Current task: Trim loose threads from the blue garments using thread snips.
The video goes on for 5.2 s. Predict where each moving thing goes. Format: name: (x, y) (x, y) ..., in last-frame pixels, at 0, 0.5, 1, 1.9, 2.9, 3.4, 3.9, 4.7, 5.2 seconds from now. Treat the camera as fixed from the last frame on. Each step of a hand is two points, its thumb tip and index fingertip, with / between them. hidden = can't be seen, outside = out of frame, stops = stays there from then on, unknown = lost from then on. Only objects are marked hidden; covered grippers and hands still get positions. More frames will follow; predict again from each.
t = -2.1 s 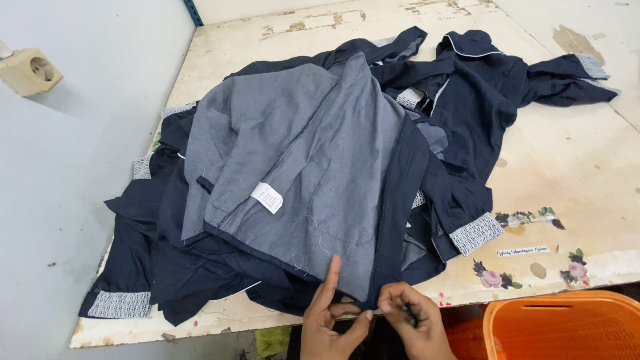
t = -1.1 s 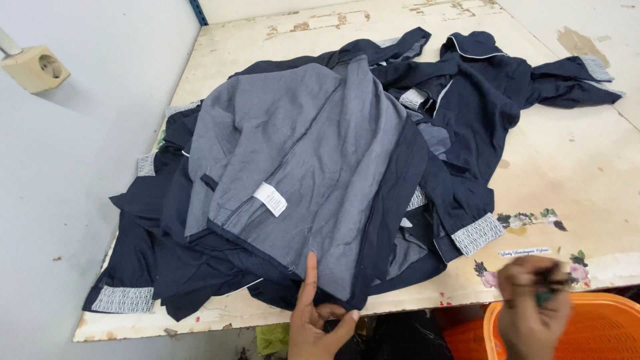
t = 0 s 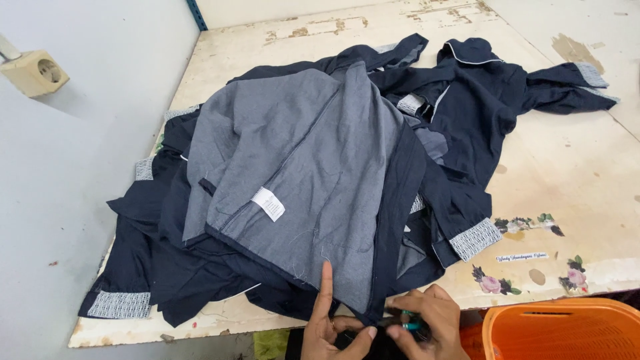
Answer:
teal-handled thread snips: (408, 323) (419, 333) (409, 314) (429, 353) (416, 323) (406, 332) (404, 320) (390, 311) (388, 313)
navy shirt with grey inside: (305, 183) (311, 188) (310, 188) (310, 191) (306, 203) (311, 203) (309, 189) stops
left hand: (375, 330)/(324, 265) (349, 318)/(330, 306) (365, 312)/(342, 281) (373, 330)/(353, 289) (367, 320)/(356, 293) (374, 324)/(355, 295) (372, 316)/(353, 293) (371, 316)/(355, 316) (369, 317)/(358, 304)
right hand: (382, 335)/(389, 300) (427, 323)/(402, 313) (393, 323)/(396, 301) outside (404, 332)/(403, 312) (399, 337)/(396, 320) (391, 319)/(388, 307) (383, 314)/(381, 305) (382, 316)/(381, 306)

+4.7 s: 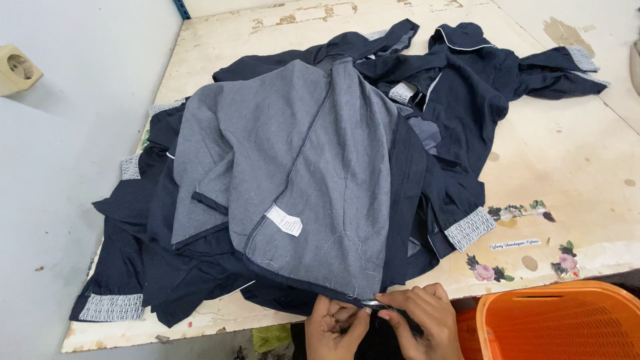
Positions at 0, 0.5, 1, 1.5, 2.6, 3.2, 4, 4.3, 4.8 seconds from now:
teal-handled thread snips: (386, 306) (384, 308) (396, 315) (387, 298) (367, 185) (348, 237) (370, 267) (379, 279) (393, 277)
navy shirt with grey inside: (298, 182) (299, 184) (300, 183) (299, 178) (297, 148) (295, 152) (296, 164) stops
left hand: (367, 310)/(352, 311) (365, 312)/(354, 299) (365, 312)/(354, 285) (361, 277)/(358, 276) (337, 206)/(334, 188) (335, 207)/(335, 213) (333, 199)/(333, 190) (359, 237)/(362, 234) (360, 242)/(355, 235)
right hand: (379, 309)/(377, 300) (378, 311)/(377, 301) (379, 325)/(377, 295) (389, 271)/(367, 273) (349, 198)/(352, 175) (346, 210)/(340, 209) (370, 282)/(367, 298) (359, 264)/(378, 236) (430, 267)/(396, 246)

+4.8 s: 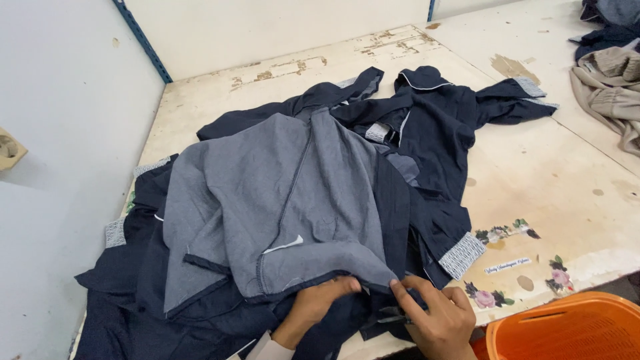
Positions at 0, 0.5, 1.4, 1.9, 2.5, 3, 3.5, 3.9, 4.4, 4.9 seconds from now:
teal-handled thread snips: (396, 316) (402, 309) (396, 290) (394, 290) (370, 282) (370, 283) (412, 306) (377, 300) (337, 307) (330, 319)
left hand: (358, 282)/(353, 276) (367, 291)/(364, 283) (360, 291)/(361, 287) (358, 282)/(360, 269) (361, 285)/(356, 288) (361, 286)/(355, 285) (357, 309)/(356, 316) (320, 291)/(336, 300) (309, 314)/(317, 322) (317, 324)/(321, 328)
right hand: (431, 301)/(394, 283) (375, 286)/(375, 274) (375, 285)/(388, 283) (376, 287)/(386, 282) (361, 280)/(376, 280) (363, 282)/(377, 285) (415, 297)/(398, 287) (363, 303)/(369, 286) (320, 312)/(332, 300) (315, 320)/(328, 314)

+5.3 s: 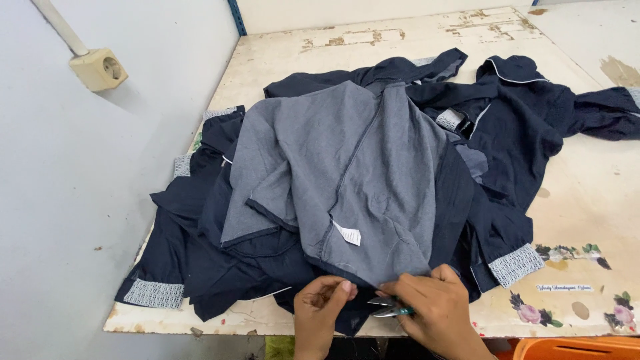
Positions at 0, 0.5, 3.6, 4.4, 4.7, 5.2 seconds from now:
teal-handled thread snips: (392, 307) (400, 289) (441, 283) (447, 301) (428, 284) (419, 288)
left hand: (348, 282)/(353, 283) (364, 284)/(371, 290) (387, 309)/(383, 297) (390, 277)/(395, 285) (387, 281)/(391, 289) (387, 287)/(385, 293)
right hand: (396, 291)/(383, 290) (392, 292)/(394, 277) (419, 274)/(421, 274) (425, 290)/(418, 297) (414, 286)/(416, 269) (407, 293)/(407, 277)

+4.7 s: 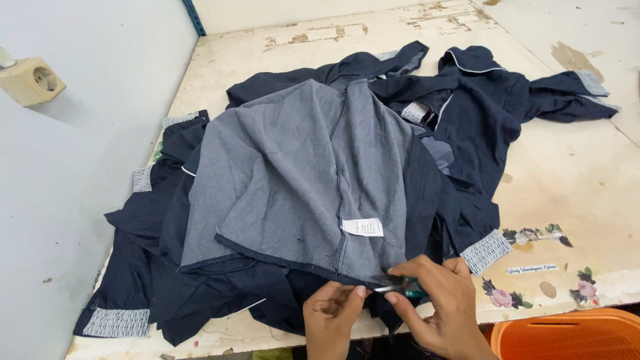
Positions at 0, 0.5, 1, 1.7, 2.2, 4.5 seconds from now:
teal-handled thread snips: (402, 288) (393, 293) (392, 288) (377, 288) (391, 305) (394, 268)
navy shirt with grey inside: (316, 185) (316, 186) (319, 187) (318, 187) (314, 186) (296, 209)
left hand: (363, 286)/(368, 293) (363, 292)/(363, 298) (360, 289)/(360, 299) (357, 292)/(366, 293) (336, 279)/(338, 287) (346, 294)/(331, 248)
right hand: (388, 293)/(390, 273) (382, 299)/(381, 282) (377, 288)/(380, 277) (368, 292)/(374, 280) (408, 294)/(380, 282) (376, 281)/(371, 258)

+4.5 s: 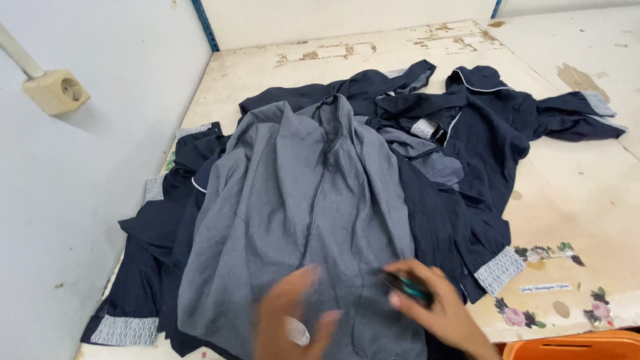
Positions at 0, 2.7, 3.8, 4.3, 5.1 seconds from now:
teal-handled thread snips: (408, 288) (464, 290) (392, 320) (397, 314) (405, 309)
navy shirt with grey inside: (312, 225) (359, 212) (357, 224) (356, 220) (369, 220)
right hand: (390, 300)/(385, 276) (446, 294)/(438, 281) (372, 322)/(384, 318) (379, 320)/(382, 312) (394, 316)/(395, 299)

